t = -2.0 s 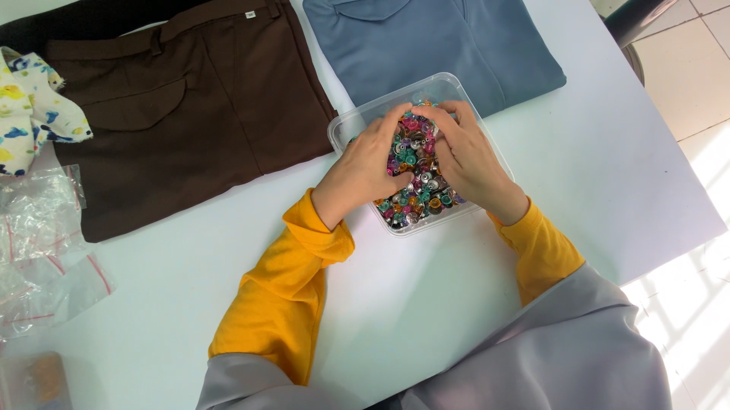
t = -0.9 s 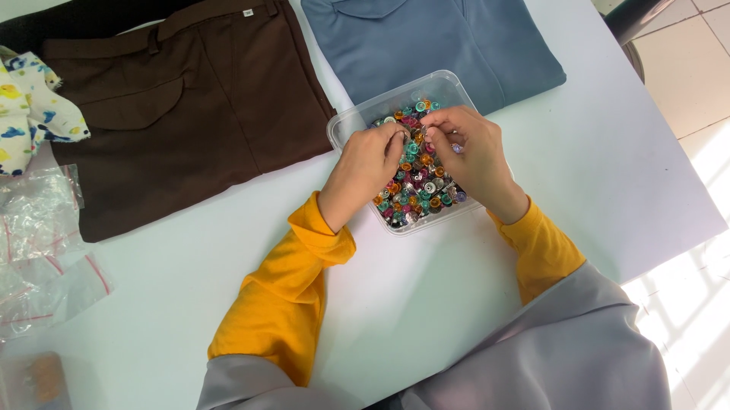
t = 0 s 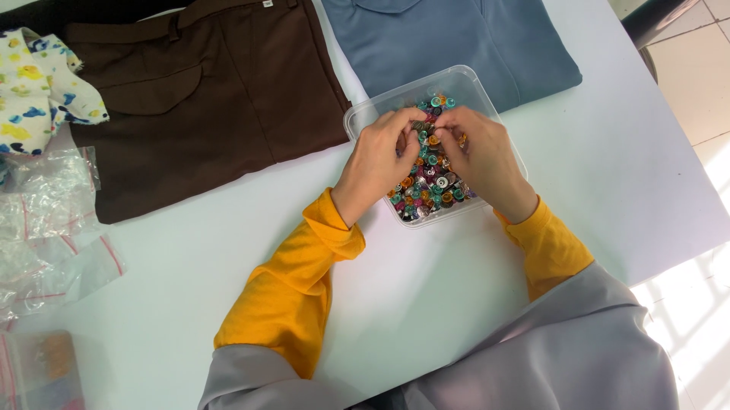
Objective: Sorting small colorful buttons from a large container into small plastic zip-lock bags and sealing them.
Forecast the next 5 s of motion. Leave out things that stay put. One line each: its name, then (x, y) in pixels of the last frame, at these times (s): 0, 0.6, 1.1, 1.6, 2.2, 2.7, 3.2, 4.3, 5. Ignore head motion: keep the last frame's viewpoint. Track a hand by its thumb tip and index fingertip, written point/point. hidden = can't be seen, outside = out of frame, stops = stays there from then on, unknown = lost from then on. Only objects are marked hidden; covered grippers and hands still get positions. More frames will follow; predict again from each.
dark brown round button: (417, 125) (282, 217) (285, 212) (285, 213) (282, 214) (281, 213) (279, 213) (281, 207) (281, 207)
dark brown round button: (435, 128) (374, 164) (327, 192) (335, 191) (331, 192) (334, 193) (331, 192) (305, 199) (305, 199)
left hand: (412, 132)/(423, 117) (285, 221)/(285, 210) (280, 220)/(283, 214) (284, 222)/(285, 216) (283, 219)/(282, 212) (283, 220)/(279, 211) (283, 222)/(279, 210) (407, 169)/(405, 142) (402, 129)/(418, 108)
right hand: (438, 131)/(438, 126) (331, 258)/(319, 257) (303, 212)/(297, 203) (307, 204)/(301, 197) (304, 213)/(301, 208) (306, 209)/(302, 206) (306, 209)/(302, 203) (424, 172)/(421, 135) (447, 138)/(430, 120)

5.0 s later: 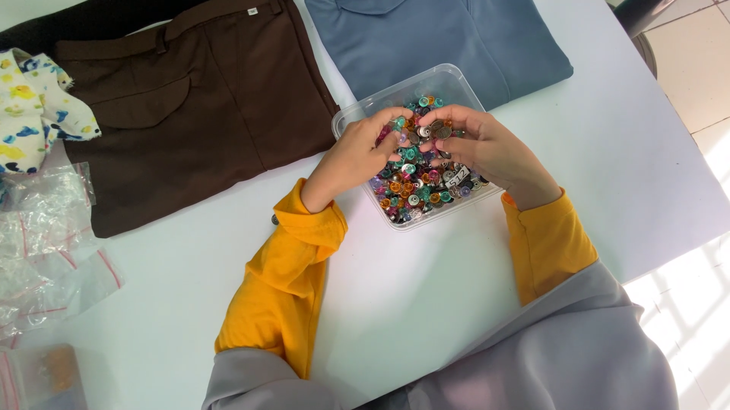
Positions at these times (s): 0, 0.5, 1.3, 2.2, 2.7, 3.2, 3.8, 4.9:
dark brown round button: hidden hidden hidden (415, 144) (406, 134) (298, 213) (235, 234) (238, 235)
dark brown round button: (443, 131) (441, 132) (448, 132) (429, 139) (424, 134) (366, 214) (248, 229) (259, 227)
left hand: (395, 136)/(410, 114) (413, 146)/(418, 116) (403, 142)/(414, 124) (409, 151)/(421, 141) (396, 144)/(410, 127) (278, 219)/(281, 215) (219, 247)/(218, 239) (226, 248)/(221, 238)
right hand: (440, 143)/(422, 125) (436, 144)/(416, 128) (437, 149)/(420, 122) (429, 144)/(417, 123) (427, 146)/(421, 134) (348, 233)/(341, 224) (234, 239)/(229, 239) (242, 237)/(238, 234)

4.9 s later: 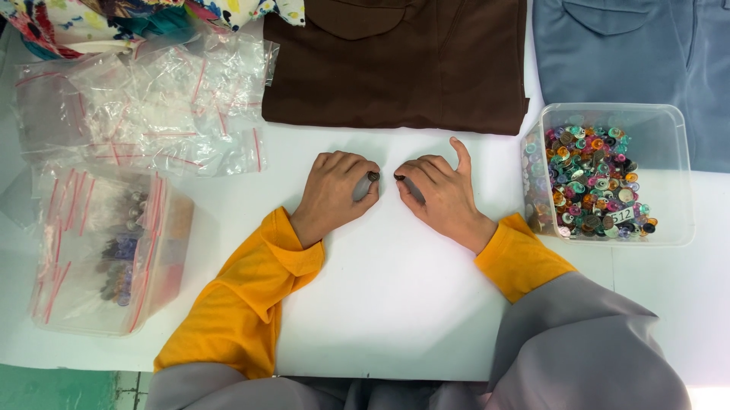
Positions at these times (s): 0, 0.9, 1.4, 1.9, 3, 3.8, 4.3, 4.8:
dark brown round button: (373, 175) (407, 176) (426, 177) stops
dark brown round button: (399, 177) (452, 178) stops
dark brown round button: hidden hidden hidden hidden hidden (601, 159) (612, 166) (419, 213)
dark brown round button: hidden hidden hidden hidden hidden (637, 153) (673, 190) (460, 240)
left hand: (375, 181)/(376, 170) (463, 222)/(475, 205) (564, 204)/(580, 141) (565, 167)/(577, 154) (605, 169)/(633, 141) (604, 172)/(653, 143) (615, 172)/(640, 158) (424, 221)/(429, 208)
right hand: (399, 179)/(399, 174) (524, 192)/(529, 186) (581, 199)/(598, 136) (614, 172)/(609, 149) (652, 160)/(650, 130) (650, 161)/(652, 142) (681, 187)/(689, 177) (476, 244)/(468, 244)

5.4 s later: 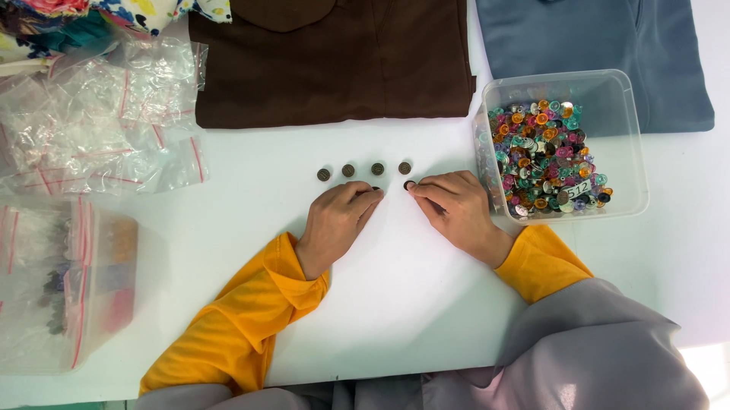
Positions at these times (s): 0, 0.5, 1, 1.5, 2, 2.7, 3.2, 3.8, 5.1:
left hand: (375, 196)/(377, 198) (381, 196)/(379, 196) (378, 193)/(378, 191) (404, 215)/(404, 204) (509, 191)/(520, 158) (551, 129)/(559, 122) (558, 163)/(572, 126) (513, 163)/(524, 142) (510, 157)/(518, 154)
right hand: (413, 190)/(411, 189) (409, 194)/(409, 186) (410, 191)/(406, 185) (432, 230)/(424, 225) (537, 209)/(549, 137) (589, 142)/(581, 124) (591, 150)/(583, 128) (557, 172)/(552, 151) (574, 161)/(564, 151)

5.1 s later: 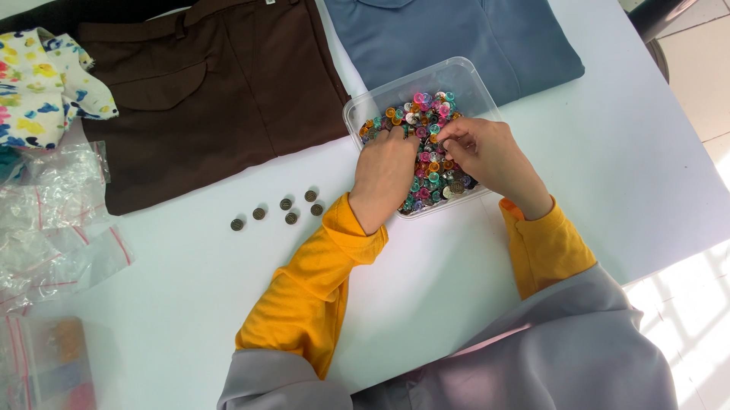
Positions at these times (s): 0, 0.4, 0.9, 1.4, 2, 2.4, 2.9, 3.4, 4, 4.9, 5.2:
dark brown round button: hidden hidden (430, 134) (389, 177) (247, 239) (261, 238) (258, 237) (250, 240) stops
dark brown round button: (441, 143) (439, 143) (442, 132) (424, 175) (283, 243) (275, 228) stops
left hand: (403, 156)/(411, 152) (414, 159)/(418, 158) (429, 148)/(429, 126) (386, 185)/(382, 179) (240, 248)/(233, 239) (253, 249)/(247, 243) (249, 249)/(244, 246) (244, 251)/(235, 242) (411, 197)/(408, 192) (431, 142)/(433, 118) (427, 135)/(432, 112)
right hand: (450, 147)/(440, 140) (448, 146)/(438, 142) (447, 134)/(440, 124) (423, 180)/(418, 178) (272, 248)/(267, 247) (262, 234)/(265, 235) (263, 233)/(263, 233) (270, 237)/(267, 230) (428, 177)/(423, 141) (447, 138)/(437, 118) (455, 133)/(439, 112)

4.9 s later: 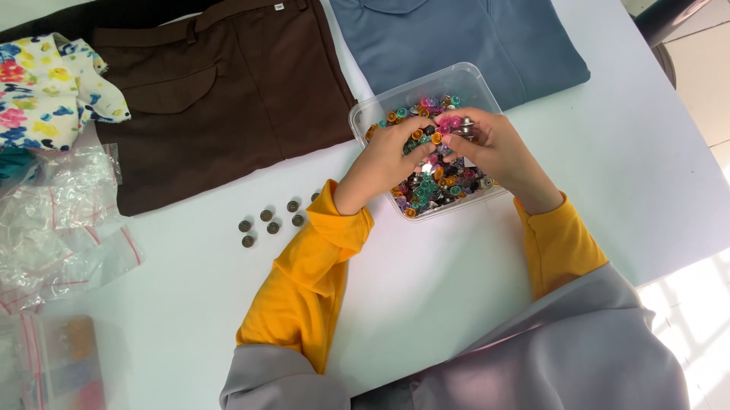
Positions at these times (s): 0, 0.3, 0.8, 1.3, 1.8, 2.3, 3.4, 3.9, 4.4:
left hand: (429, 144)/(431, 120) (425, 137)/(431, 114) (425, 131)/(438, 107) (427, 132)/(443, 114) (427, 135)/(441, 101) (447, 157)/(455, 127) (449, 148)/(451, 133) (440, 145)/(434, 113) (434, 176)/(437, 173)
right hand: (445, 140)/(436, 120) (453, 135)/(437, 114) (450, 152)/(435, 116) (458, 137)/(443, 121) (460, 134)/(451, 113) (456, 130)/(448, 107) (456, 128)/(453, 118) stops

